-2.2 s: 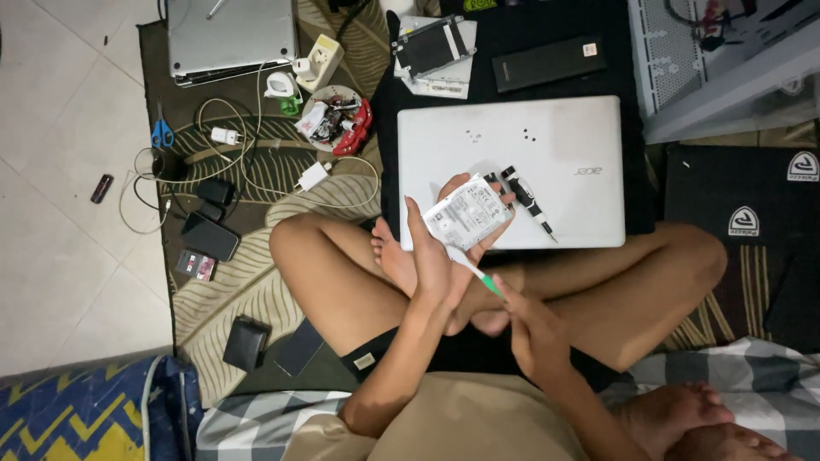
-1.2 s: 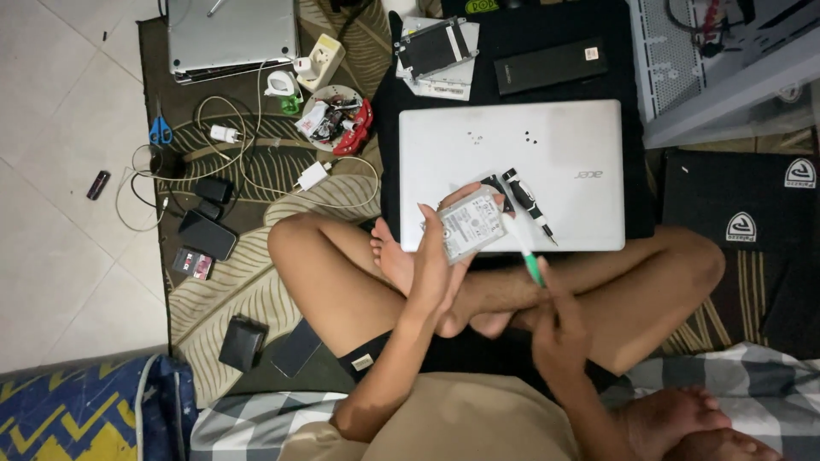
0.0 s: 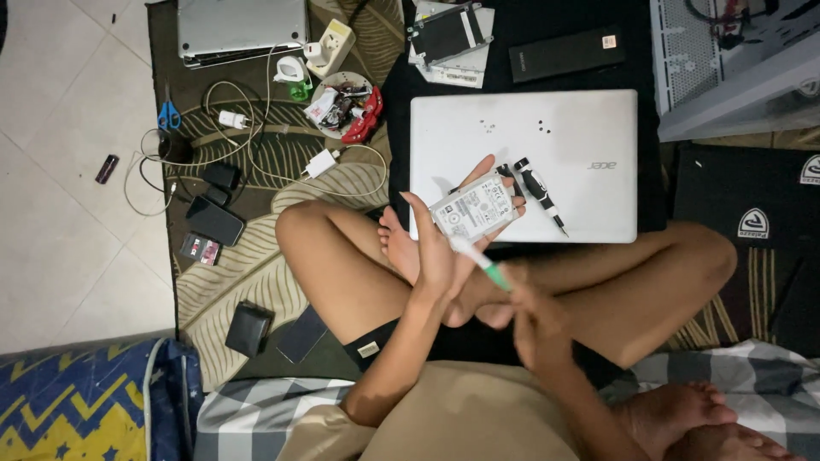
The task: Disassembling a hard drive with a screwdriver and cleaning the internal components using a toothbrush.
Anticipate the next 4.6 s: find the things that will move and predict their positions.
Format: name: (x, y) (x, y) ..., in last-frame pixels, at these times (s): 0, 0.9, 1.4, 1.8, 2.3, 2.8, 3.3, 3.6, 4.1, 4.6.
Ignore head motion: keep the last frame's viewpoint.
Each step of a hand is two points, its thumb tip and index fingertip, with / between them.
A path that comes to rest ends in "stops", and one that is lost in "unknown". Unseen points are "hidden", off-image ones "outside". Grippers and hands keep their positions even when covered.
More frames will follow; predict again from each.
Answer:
silver hard drive cover: (473, 211) (513, 226) (479, 239) (485, 232) (470, 218) (466, 213) (468, 211) (466, 216) (470, 219) (497, 234)
green and white toothbrush: (492, 271) (565, 251) (483, 275) (521, 256) (502, 264) (491, 275) (496, 272) (530, 255) (526, 248) (495, 255)
left hand: (394, 193)/(486, 158) (457, 226)/(476, 192) (417, 209)/(505, 187) (426, 199)/(517, 185) (416, 194)/(443, 192) (406, 189)/(489, 164) (406, 190)/(486, 160) (409, 194)/(462, 176) (428, 195)/(418, 203) (427, 196)/(528, 184)
right hand: (521, 296)/(507, 271) (529, 257)/(536, 255) (512, 302)/(499, 274) (528, 295)/(511, 253) (518, 305)/(513, 268) (516, 309)/(509, 278) (520, 309)/(516, 279) (543, 297)/(543, 264) (543, 281)/(538, 250) (513, 299)/(507, 266)

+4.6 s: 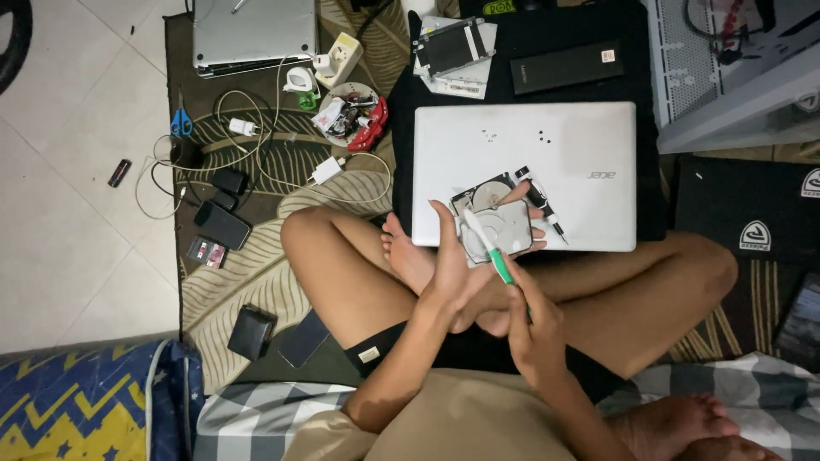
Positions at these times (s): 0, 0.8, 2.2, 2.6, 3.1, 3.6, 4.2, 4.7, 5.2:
silver hard drive cover: (496, 232) (463, 212) (461, 222) (472, 223) (474, 219) (469, 138) (545, 31) (532, 49) (547, 42)
green and white toothbrush: (495, 254) (510, 262) (497, 272) (481, 269) (483, 265) (751, 218) (704, 203) (690, 200) (697, 199)
left hand: (426, 195)/(526, 182) (390, 196)/(438, 191) (406, 209)/(412, 215) (411, 204)/(395, 208) (408, 193)/(387, 203) (452, 132)/(458, 122) (544, 34)/outside (529, 50)/(534, 23) (547, 58)/(548, 41)
right hand: (513, 297)/(507, 264) (525, 302)/(522, 272) (518, 311)/(514, 284) (513, 306)/(505, 273) (521, 285)/(482, 266) (709, 255)/(726, 238) (672, 248)/(677, 235) (665, 240)/(667, 232) (668, 244)/(674, 234)

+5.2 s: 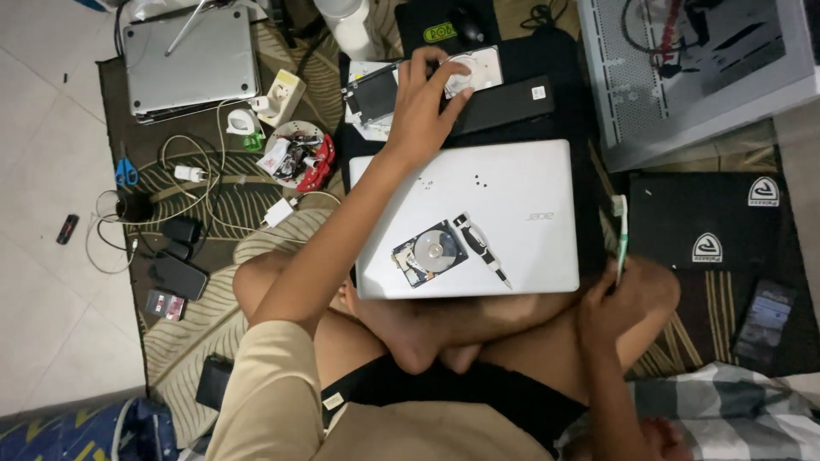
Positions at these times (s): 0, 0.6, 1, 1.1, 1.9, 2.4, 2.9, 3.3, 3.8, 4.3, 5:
green and white toothbrush: (621, 239) (596, 254) (545, 237) (548, 233) (486, 266) stops
black screwdriver bit case: (502, 106) (498, 101) (501, 85) (477, 74) (388, 333) (401, 344) (425, 347) (430, 362) (434, 357) stops
left hand: (467, 93)/(466, 75) (481, 130)/(476, 80) (483, 110)/(478, 78) (472, 111)/(452, 76) (389, 351)/(386, 320) (403, 361)/(403, 332) (418, 365)/(419, 334) (426, 371)/(425, 346) (425, 374)/(430, 341) (423, 382)/(428, 349) (418, 382)/(417, 356)
right hand: (611, 270)/(617, 258) (596, 280)/(606, 272) (535, 250)/(550, 254) (539, 240)/(562, 238) (554, 124)/(552, 120) (568, 126)/(552, 115) (484, 306)/(480, 303) (473, 323)/(487, 303) (507, 294)/(489, 293) (488, 285)/(485, 282) (528, 298)/(522, 284)

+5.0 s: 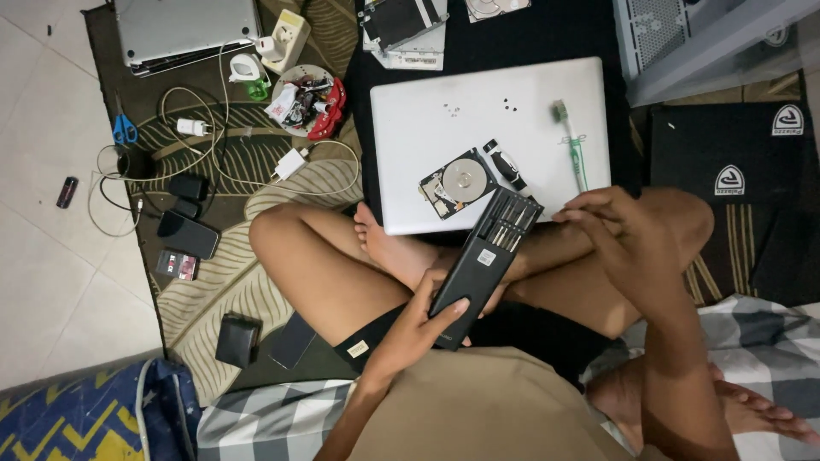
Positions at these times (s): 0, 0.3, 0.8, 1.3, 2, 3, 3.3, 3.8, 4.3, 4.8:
black screwdriver bit case: (477, 279) (478, 276) (477, 275) (477, 283) (556, 12) (526, 31) stops
open hard drive with exposed platter: (457, 183) (457, 183) (457, 183) (457, 183) (456, 179) (453, 180) (453, 182) (457, 185) (471, 183) (472, 172)
black and silver screwdriver: (506, 168) (506, 168) (506, 168) (506, 168) (506, 168) (506, 168) (496, 166) (537, 148) (543, 149) (549, 151)
left hand: (465, 308)/(460, 285) (466, 308)/(461, 285) (466, 303)/(467, 286) (474, 299)/(473, 276) (444, 179)/(433, 159) (456, 210)/(438, 163) (454, 213)/(443, 154) (457, 215)/(448, 162) (476, 223)/(454, 147) (475, 210)/(456, 146)
right hand: (579, 217)/(573, 204) (555, 225)/(551, 213) (530, 225)/(537, 190) (503, 260)/(505, 223) (620, 9)/outside (531, 123)/(533, 111) (496, 194)/(513, 168) (530, 166)/(577, 118) (519, 171)/(578, 119) (534, 165)/(591, 124)

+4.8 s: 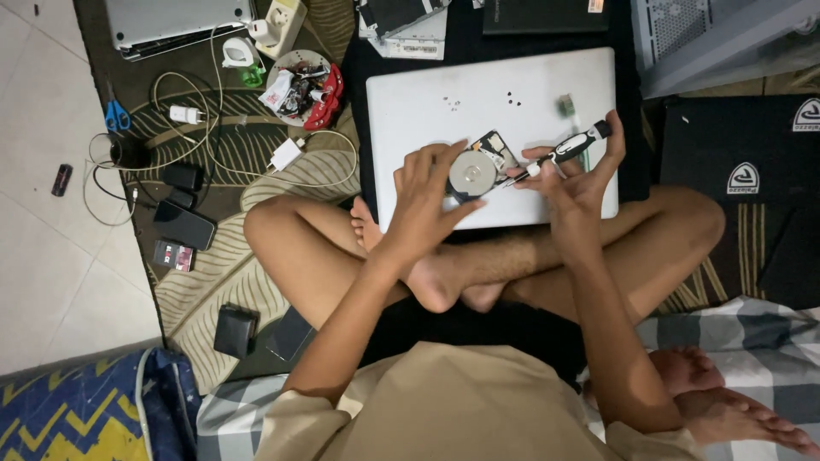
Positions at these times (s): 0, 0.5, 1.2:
open hard drive with exposed platter: (482, 168) (468, 165) (462, 166)
black and silver screwdriver: (568, 149) (574, 119) (562, 104)
left hand: (483, 208)/(466, 139) (485, 190)/(467, 135) (464, 161)/(452, 122)
right hand: (550, 162)/(616, 118) (541, 131)/(630, 89) (534, 118)/(605, 70)

